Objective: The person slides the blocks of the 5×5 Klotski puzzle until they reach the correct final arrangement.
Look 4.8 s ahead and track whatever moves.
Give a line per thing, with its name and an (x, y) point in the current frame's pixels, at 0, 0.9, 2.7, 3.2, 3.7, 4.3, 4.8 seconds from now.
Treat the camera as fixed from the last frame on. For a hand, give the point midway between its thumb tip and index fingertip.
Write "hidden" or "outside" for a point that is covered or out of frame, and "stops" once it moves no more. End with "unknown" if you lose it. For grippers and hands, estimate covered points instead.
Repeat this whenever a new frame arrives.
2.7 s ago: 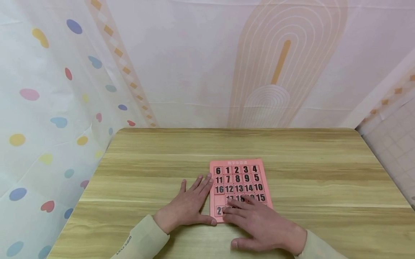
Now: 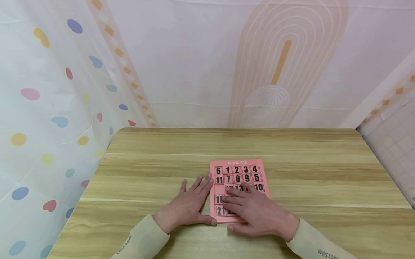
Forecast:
pink number 11 tile: (219, 180) (219, 180) (220, 190) stops
right hand: (215, 213) (214, 204) (212, 201) (216, 198) (229, 194) (253, 191) (248, 189)

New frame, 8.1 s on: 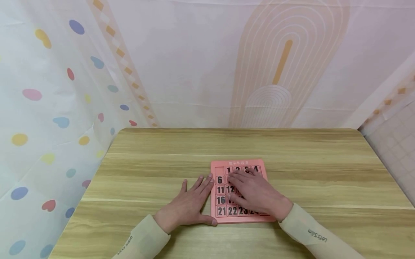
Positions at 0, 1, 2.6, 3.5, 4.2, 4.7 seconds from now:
pink number 1 tile: (229, 170) (220, 171) stops
pink number 2 tile: (237, 170) (237, 170) (238, 170) (231, 170) stops
right hand: (217, 185) (209, 185) (231, 183) (223, 184) (223, 183) (235, 181)

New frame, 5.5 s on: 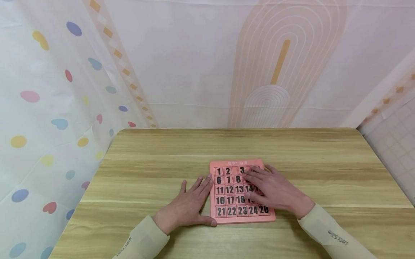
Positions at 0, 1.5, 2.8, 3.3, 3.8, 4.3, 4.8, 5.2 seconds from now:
right hand: (234, 184) (231, 183) (242, 182) (239, 183) (239, 183) (237, 184) (245, 185) (249, 191)

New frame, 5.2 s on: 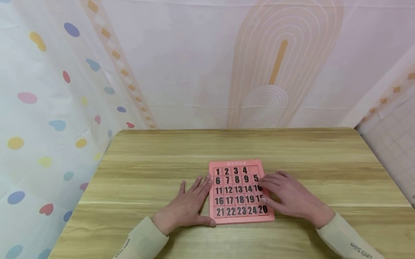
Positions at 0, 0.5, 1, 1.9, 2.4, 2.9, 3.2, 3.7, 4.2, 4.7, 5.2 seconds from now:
pink number 5 tile: (256, 178) (255, 176) (254, 171) stops
pink number 10 tile: (258, 188) (258, 188) (258, 188) (258, 188) (258, 188) (257, 188) (258, 186) (256, 181) stops
right hand: (248, 191) (247, 190) (246, 185) (251, 190) (254, 200) (253, 199) (253, 198) (251, 193) (250, 191) (251, 191) (255, 205)

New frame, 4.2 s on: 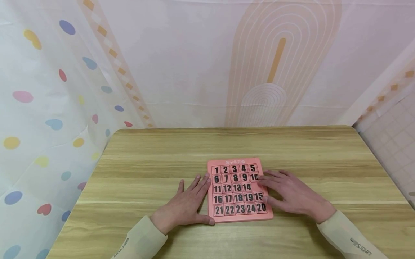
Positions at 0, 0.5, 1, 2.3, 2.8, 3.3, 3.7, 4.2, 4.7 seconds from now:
pink number 15 tile: (259, 196) (259, 196) (259, 196) (257, 190) (257, 186) stops
right hand: (249, 189) (249, 190) (254, 204) (253, 200) (251, 197) (251, 197) (252, 197) (255, 202) (258, 219)

